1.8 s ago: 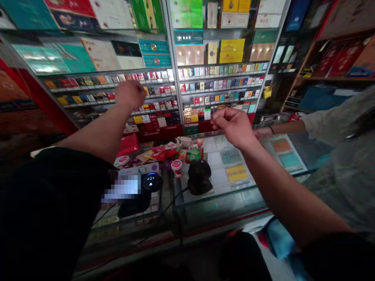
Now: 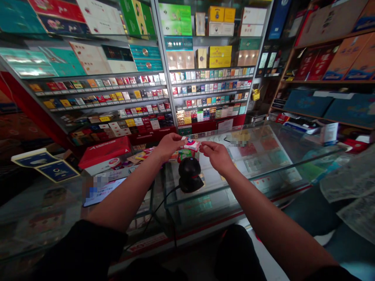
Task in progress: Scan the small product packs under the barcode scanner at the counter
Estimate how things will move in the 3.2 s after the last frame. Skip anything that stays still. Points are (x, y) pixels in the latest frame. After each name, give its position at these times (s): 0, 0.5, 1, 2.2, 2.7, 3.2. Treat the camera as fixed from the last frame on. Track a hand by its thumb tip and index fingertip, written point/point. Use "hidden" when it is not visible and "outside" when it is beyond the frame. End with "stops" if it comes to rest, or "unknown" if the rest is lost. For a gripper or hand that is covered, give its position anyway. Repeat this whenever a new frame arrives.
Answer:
pink and white gum tub: (191, 144) (205, 148) (209, 154) (227, 155) hidden hidden
left hand: (191, 141)/(184, 140) (200, 144)/(199, 143) (207, 144)/(205, 150) (228, 145)/(224, 150) (257, 158)/(250, 165) (275, 166)/(261, 166)
right hand: (203, 146)/(198, 144) (215, 151)/(211, 149) (217, 160)/(213, 158) (229, 164)/(230, 158) (248, 170)/(248, 166) (258, 178)/(258, 174)

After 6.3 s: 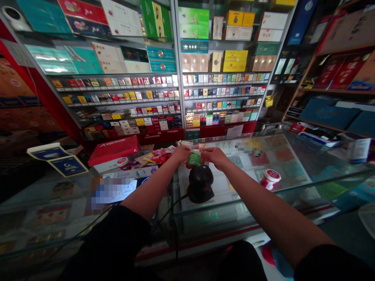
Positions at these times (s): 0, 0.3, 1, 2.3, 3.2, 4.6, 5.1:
green and yellow candy stick: (198, 151) (200, 151) (212, 153) (217, 164) (218, 161) (274, 174) (274, 174)
right hand: (200, 155)/(200, 153) (205, 155)/(205, 152) (217, 157)/(221, 155) (224, 170)/(225, 169) (227, 168)/(227, 163) (291, 177)/(294, 179) (230, 158)/(230, 159)

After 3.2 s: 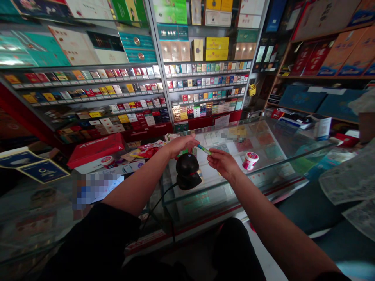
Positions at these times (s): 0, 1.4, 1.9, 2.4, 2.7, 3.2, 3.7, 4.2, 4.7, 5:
green and yellow candy stick: (203, 149) (252, 155) stops
green and white snack pouch: (182, 150) (182, 150) (182, 150) (182, 150) (181, 150) (181, 150) (184, 143) (191, 144) (195, 143) (199, 145)
left hand: (197, 134)/(199, 145) (181, 137)/(182, 142) unknown
right hand: (210, 154)/(210, 150) (266, 157)/(268, 158) (213, 145)/(214, 147) (189, 147)/(189, 146) (183, 148)/(186, 147) (184, 150)/(187, 148) (190, 145)/(191, 144) (198, 144)/(199, 145) (207, 146)/(209, 143) (210, 147)/(214, 145)

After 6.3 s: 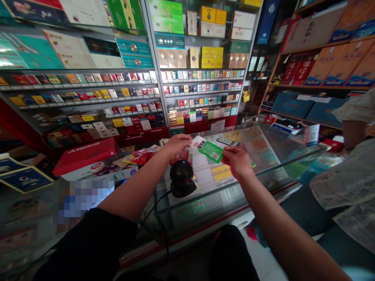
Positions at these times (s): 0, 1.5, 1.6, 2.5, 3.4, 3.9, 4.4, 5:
green and white snack pouch: (207, 148) hidden (258, 169) stops
dark green and purple gum stick: hidden hidden hidden (190, 157) (186, 154) (186, 152) (194, 156) (199, 163)
left hand: (194, 143)/(192, 141) (175, 148)/(173, 147) (174, 149)/(171, 147) (178, 159)/(178, 159) (185, 155)/(187, 150) (181, 152)/(183, 148) (185, 147)/(187, 149) (185, 145)/(191, 155)

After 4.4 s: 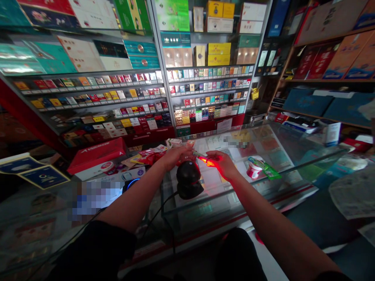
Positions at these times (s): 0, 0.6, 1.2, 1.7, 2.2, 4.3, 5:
dark green and purple gum stick: (202, 157) (206, 164) (208, 165) (208, 165) (232, 173) (238, 174) (238, 174)
dark red snack packet: hidden hidden hidden hidden hidden (189, 155) (198, 155)
left hand: (192, 148)/(194, 150) (192, 145)/(198, 156) (192, 145)/(199, 157) (193, 146)/(200, 157) (184, 142)/(191, 154) (187, 153)/(185, 155) (188, 152)/(188, 152)
right hand: (207, 162)/(207, 154) (212, 171)/(213, 163) (214, 172)/(213, 167) (215, 170)/(216, 167) (234, 176)/(236, 176) (193, 157)/(194, 155) (203, 157)/(204, 154)

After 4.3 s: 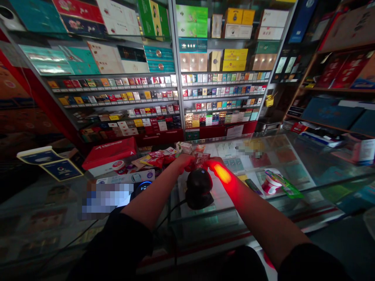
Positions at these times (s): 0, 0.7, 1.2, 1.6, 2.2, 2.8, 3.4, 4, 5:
dark red snack packet: (200, 162) (212, 163) (216, 169) (219, 173) (223, 181) (226, 179) (237, 162) (236, 166) (240, 168)
left hand: (198, 159)/(196, 161) (200, 158)/(200, 159) (197, 154)/(202, 162) (194, 153)/(204, 166) (194, 158)/(205, 169) (194, 157)/(205, 168) (191, 157)/(199, 167) (190, 164)/(191, 170) (196, 166)/(195, 164)
right hand: (204, 163)/(205, 162) (216, 165)/(216, 162) (221, 170)/(221, 167) (226, 175)/(224, 171) (231, 180)/(229, 177) (232, 177)/(231, 174) (239, 158)/(242, 158) (238, 160)/(241, 157) (200, 162)/(195, 155)

